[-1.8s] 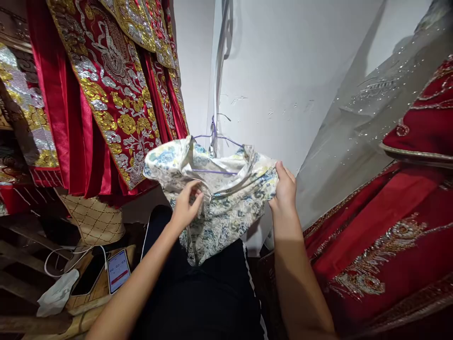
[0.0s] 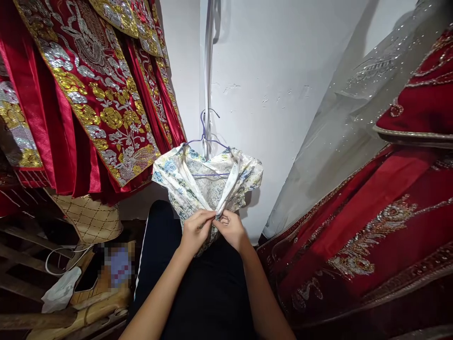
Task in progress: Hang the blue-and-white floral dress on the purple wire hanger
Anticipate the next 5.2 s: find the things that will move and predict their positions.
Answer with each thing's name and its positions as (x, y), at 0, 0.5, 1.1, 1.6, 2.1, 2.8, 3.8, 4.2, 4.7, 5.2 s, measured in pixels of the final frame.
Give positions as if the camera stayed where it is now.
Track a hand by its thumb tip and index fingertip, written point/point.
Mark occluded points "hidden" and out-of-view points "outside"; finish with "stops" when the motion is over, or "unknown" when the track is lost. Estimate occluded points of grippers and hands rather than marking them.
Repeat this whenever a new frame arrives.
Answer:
blue-and-white floral dress: (205, 193) (213, 196) (215, 194) (217, 195) (216, 195) (207, 194) (205, 197) (204, 198) (220, 196) (224, 205)
purple wire hanger: (206, 157) (206, 157) (206, 157) (206, 157) (206, 157) (206, 157) (206, 157) (206, 157) (206, 157) (224, 154)
left hand: (212, 220)/(220, 214) (206, 189)/(212, 187) (210, 192)/(213, 192) (209, 191)/(213, 188) (208, 188)/(214, 183) (204, 152)/(208, 151) (205, 162)/(203, 165) (207, 162)/(205, 168) (211, 199)/(207, 203) (186, 153)/(180, 152)
right hand: (212, 221)/(211, 216) (213, 221)/(228, 224) (211, 226)/(222, 228) (207, 231)/(224, 230) (209, 230)/(221, 231) (214, 221)/(224, 222) (209, 158)/(208, 161) (210, 158)/(208, 160) (275, 141)/(269, 146) unknown

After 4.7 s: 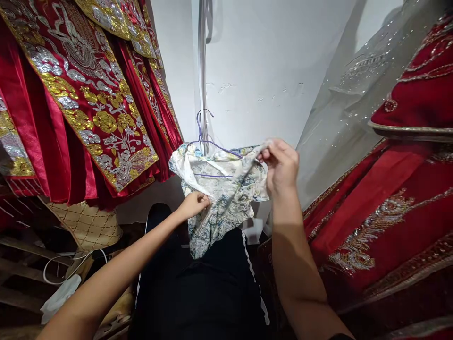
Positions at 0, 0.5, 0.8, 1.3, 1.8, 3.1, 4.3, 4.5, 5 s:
blue-and-white floral dress: (219, 196) (224, 205) (218, 213) (197, 228) (225, 255) (221, 218) (205, 210) (203, 209) (200, 210)
purple wire hanger: (205, 159) (221, 155) (220, 150) (209, 155) stops
left hand: (210, 200)/(206, 204) (184, 154)/(178, 154) (185, 174)/(182, 180) (178, 200)/(175, 208) (229, 229)/(216, 237) (186, 233)/(173, 237) (162, 197)/(168, 196) (164, 183)/(170, 181) (153, 190)/(157, 192)

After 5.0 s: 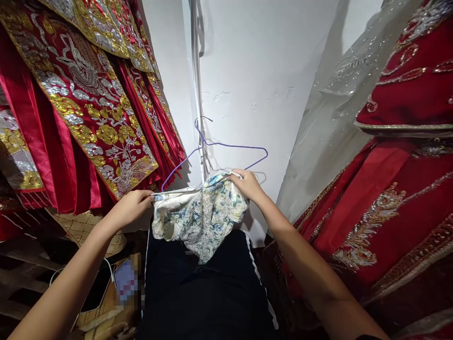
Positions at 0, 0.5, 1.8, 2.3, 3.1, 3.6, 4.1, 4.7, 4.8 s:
blue-and-white floral dress: (202, 213) (201, 215) (201, 211) (209, 197) (207, 188) (184, 268) (193, 206) (204, 197) (201, 196)
purple wire hanger: (210, 161) (212, 160) (206, 160) (199, 152) (184, 148) (180, 207) (210, 164) (210, 154) (207, 152)
left hand: (155, 196)/(159, 198) (163, 162)/(167, 163) (171, 158)/(179, 158) (165, 154)/(164, 156) (170, 156)/(166, 164) (204, 180)/(205, 184) unknown
right hand: (230, 176)/(236, 183) (224, 181)/(229, 189) (238, 178)/(244, 154) (242, 153)/(239, 161) (257, 139)/(227, 143) (193, 209)/(195, 173) (226, 179)/(236, 154) (231, 168)/(239, 144) (228, 168)/(234, 142)

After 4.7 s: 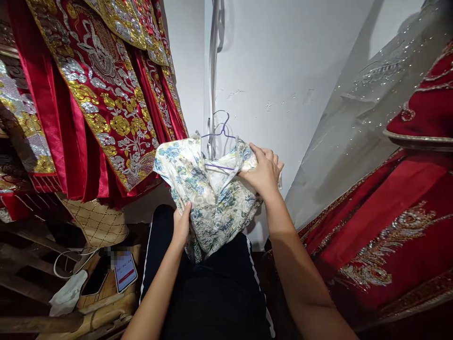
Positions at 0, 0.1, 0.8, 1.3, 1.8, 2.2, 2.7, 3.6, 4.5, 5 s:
blue-and-white floral dress: (209, 196) (206, 195) (202, 198) (200, 201) (206, 198) (207, 198) (206, 201) (211, 200) (201, 201) (210, 231)
purple wire hanger: (219, 153) (216, 151) (209, 163) stops
left hand: (190, 203)/(189, 197) (193, 205)/(190, 197) (197, 225)/(191, 213) (193, 229)/(169, 217) (207, 232)/(209, 234) (205, 232)/(206, 240) (206, 234)/(206, 243) (207, 179)/(209, 174) unknown
right hand: (239, 169)/(249, 145) (236, 168)/(245, 143) (209, 220)/(211, 231) (210, 231)/(209, 241) (210, 234)/(213, 245) (209, 233)/(211, 245) (216, 205)/(215, 213) (220, 157)/(219, 166) (210, 203)/(210, 211) (214, 199)/(210, 213)

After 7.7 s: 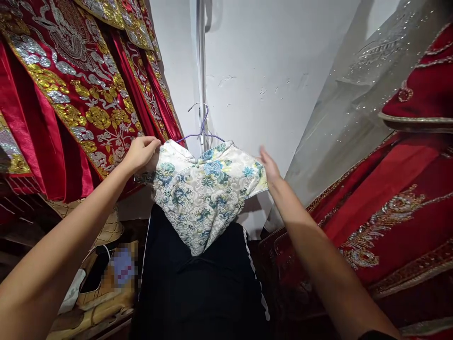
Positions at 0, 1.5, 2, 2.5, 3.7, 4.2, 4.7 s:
blue-and-white floral dress: (202, 191) (195, 184) (205, 196) (204, 191) (207, 193) (201, 197) (202, 197)
purple wire hanger: (203, 144) (187, 133) (200, 155) (199, 141) stops
left hand: (162, 142)/(159, 150) (172, 160)/(169, 146) (205, 210)/(200, 215) (206, 223)/(203, 220) (196, 144)/(200, 143) (197, 154)/(200, 153) (200, 171)/(204, 167)

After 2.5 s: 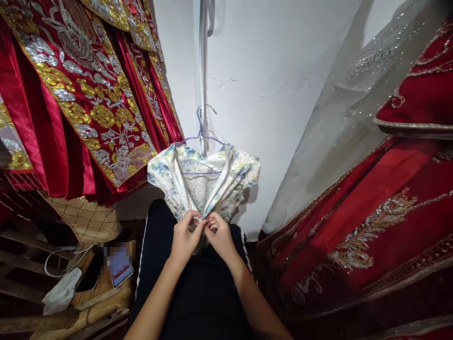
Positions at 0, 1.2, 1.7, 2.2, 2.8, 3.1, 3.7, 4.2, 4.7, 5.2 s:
blue-and-white floral dress: (204, 191) (207, 192) (201, 196) (202, 196) (204, 197) (211, 191) (212, 196) (213, 197) (192, 221) (208, 229)
left hand: (205, 222)/(203, 219) (197, 144)/(202, 143) (198, 153)/(201, 152) (200, 171)/(204, 166) (202, 172)/(205, 168) (205, 204)/(208, 204) (170, 154)/(169, 157) (162, 155)/(159, 160) (165, 189)/(166, 189) (202, 209)/(213, 204)
right hand: (203, 225)/(206, 224) (206, 231)/(210, 234) (203, 151)/(202, 155) (203, 143)/(205, 151) (204, 146)/(210, 157) (247, 129)/(246, 146) (282, 171)/(283, 182) (276, 157)/(278, 171) (212, 199)/(213, 204) (201, 185)/(194, 188)

